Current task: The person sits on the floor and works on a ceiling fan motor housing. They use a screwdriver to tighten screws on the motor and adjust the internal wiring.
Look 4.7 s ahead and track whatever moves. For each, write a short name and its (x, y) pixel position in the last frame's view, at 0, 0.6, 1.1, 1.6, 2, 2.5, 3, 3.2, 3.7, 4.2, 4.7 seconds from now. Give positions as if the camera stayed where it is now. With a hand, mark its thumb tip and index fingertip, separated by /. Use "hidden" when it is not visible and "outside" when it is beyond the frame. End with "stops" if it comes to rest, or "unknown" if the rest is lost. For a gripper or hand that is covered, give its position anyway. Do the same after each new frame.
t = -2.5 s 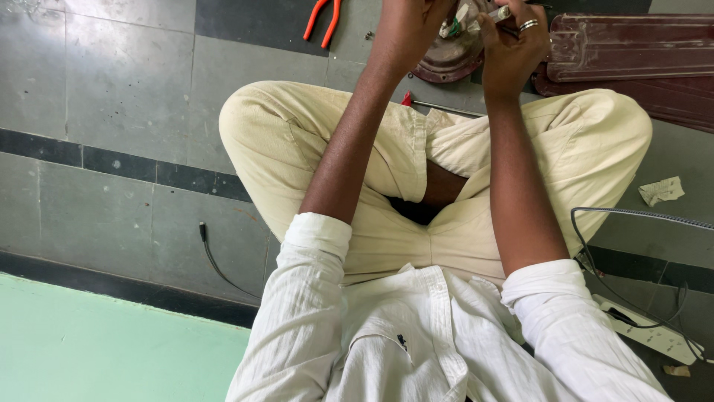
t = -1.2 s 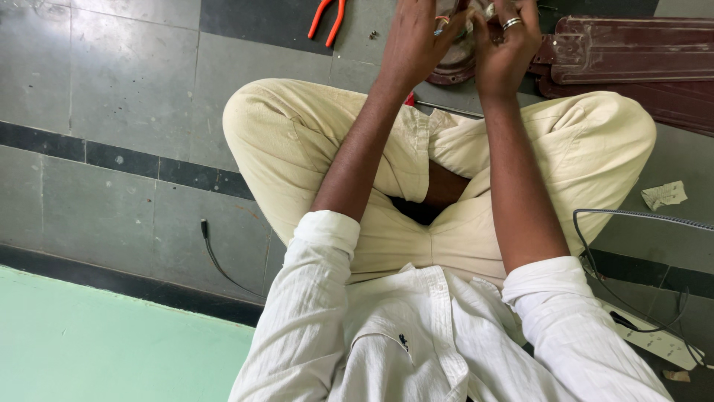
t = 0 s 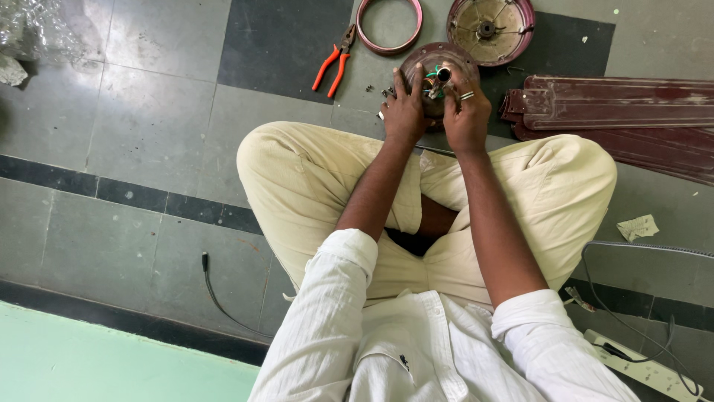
clear-handled tester screwdriver: (446, 87) (458, 80) stops
right hand: (448, 89)/(449, 65) (464, 80)/(470, 59) (461, 80)/(468, 60) (458, 80)/(465, 64) (460, 81)/(468, 64) (467, 83)/(470, 63) (464, 80)/(470, 64) (465, 81)/(470, 65) (465, 79)/(471, 63) (466, 79)/(476, 63) (496, 78)/(488, 74)

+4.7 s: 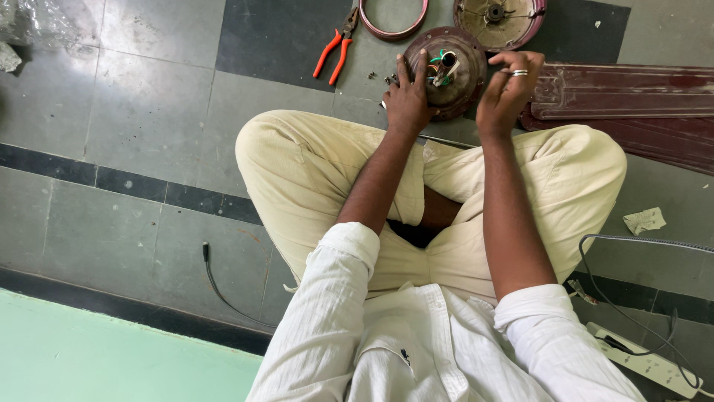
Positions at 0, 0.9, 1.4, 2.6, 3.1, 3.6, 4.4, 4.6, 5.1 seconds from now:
clear-handled tester screwdriver: (467, 72) (464, 77) (453, 77) stops
right hand: (505, 66)/(496, 62) (450, 90)/(451, 77) (449, 84)/(457, 73) (448, 80)/(459, 74) (446, 82)/(459, 73) (457, 76)/(461, 73) (448, 84)/(457, 77) stops

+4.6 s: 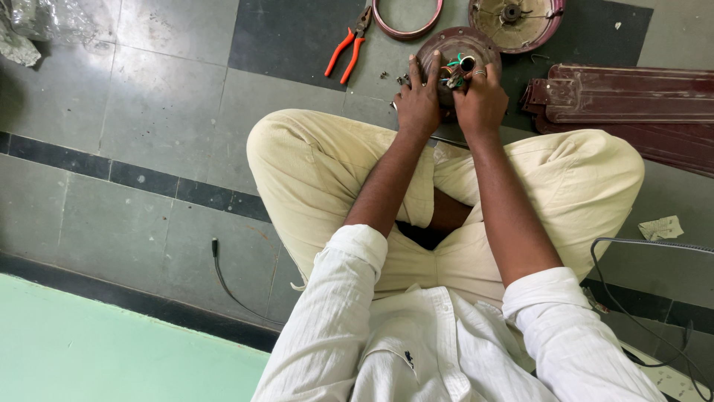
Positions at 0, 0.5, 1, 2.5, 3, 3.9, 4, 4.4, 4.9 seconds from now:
clear-handled tester screwdriver: (461, 80) (459, 76) (461, 75) (461, 74) (461, 72) (498, 65) (495, 65) (490, 65) (484, 65)
right hand: (456, 84)/(469, 76) (458, 82)/(466, 74) (462, 78)/(470, 71) (456, 77)/(467, 71) (459, 78)/(470, 70) (506, 52)/(520, 41) (504, 52)/(518, 42) (499, 52)/(513, 44) (492, 53)/(505, 44)

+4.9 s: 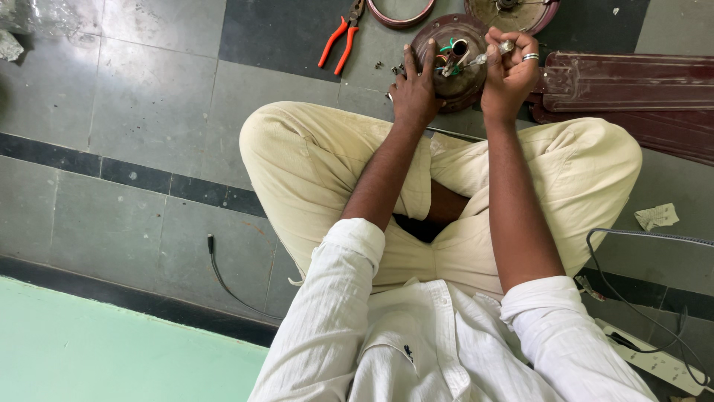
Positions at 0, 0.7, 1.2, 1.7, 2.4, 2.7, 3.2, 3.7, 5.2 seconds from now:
clear-handled tester screwdriver: (484, 58) (468, 66) (467, 62) (470, 65) (479, 63) (481, 61) (482, 60) stops
right hand: (492, 45)/(505, 36) (467, 63)/(474, 42) (464, 66)/(473, 49) (473, 65)/(477, 48) (479, 64)/(490, 45) (488, 65)/(496, 40) (488, 64)/(500, 39) (486, 62)/(506, 37) (483, 68)/(500, 41)

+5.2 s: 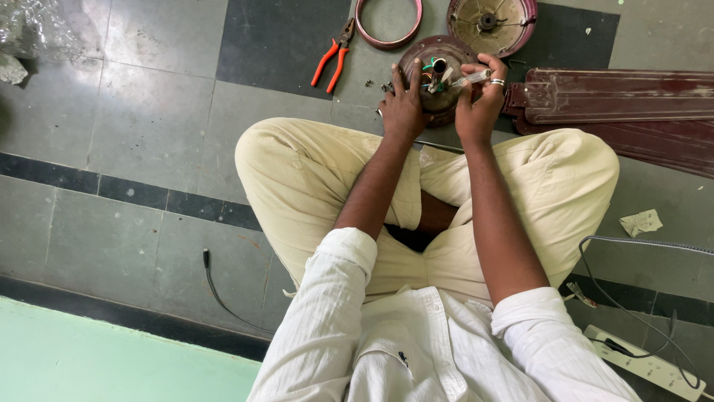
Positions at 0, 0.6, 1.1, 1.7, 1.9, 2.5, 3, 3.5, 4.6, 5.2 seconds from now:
clear-handled tester screwdriver: (470, 78) (453, 86) (451, 87) (451, 86) (452, 94) (455, 93) (452, 93) (466, 89) (473, 85) (471, 93)
left hand: (429, 119)/(416, 60) (429, 119)/(417, 61) (429, 118)/(417, 60) (428, 117)/(414, 60) (420, 106)/(413, 75) (432, 98)/(427, 92) (429, 100)/(420, 100) (367, 86)/(355, 83) (364, 81)/(362, 71) (448, 69)/(444, 56)
right hand: (467, 83)/(482, 58) (448, 89)/(452, 80) (446, 91)/(450, 81) (445, 91)/(453, 83) (444, 94)/(452, 87) (441, 95)/(448, 90) (442, 93)/(446, 90) (455, 87)/(456, 82) (461, 83)/(460, 80) (461, 94)/(479, 76)

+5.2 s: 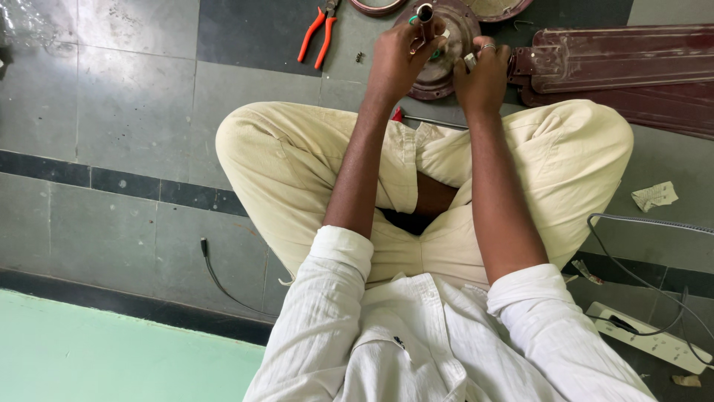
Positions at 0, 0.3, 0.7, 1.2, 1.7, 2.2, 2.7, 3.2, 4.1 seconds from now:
maroon ceiling fan motor housing: (436, 50) (431, 56) (422, 55) (428, 59) (435, 51) (428, 43) (411, 40) (408, 43) (396, 51)
clear-handled tester screwdriver: (470, 63) (469, 64) (474, 56) (481, 54) (477, 59) (474, 64) (440, 48) (430, 49) hidden
left hand: (441, 39)/(437, 23) (433, 31)/(428, 19) (361, 12)/(368, 7) (365, 11)/(367, 8) (436, 97)/(376, 36) (440, 74)/(379, 15) (420, 49)/(368, 12) (407, 17)/(369, 13) (353, 7)/(358, 13)
right hand: (459, 65)/(479, 43) (456, 59)/(476, 45) (453, 51)/(460, 45) (457, 46)/(468, 43) (457, 28)/(464, 32) (468, 15)/(469, 26) (413, 64)/(442, 16) (398, 75)/(434, 24) (389, 76)/(426, 29)

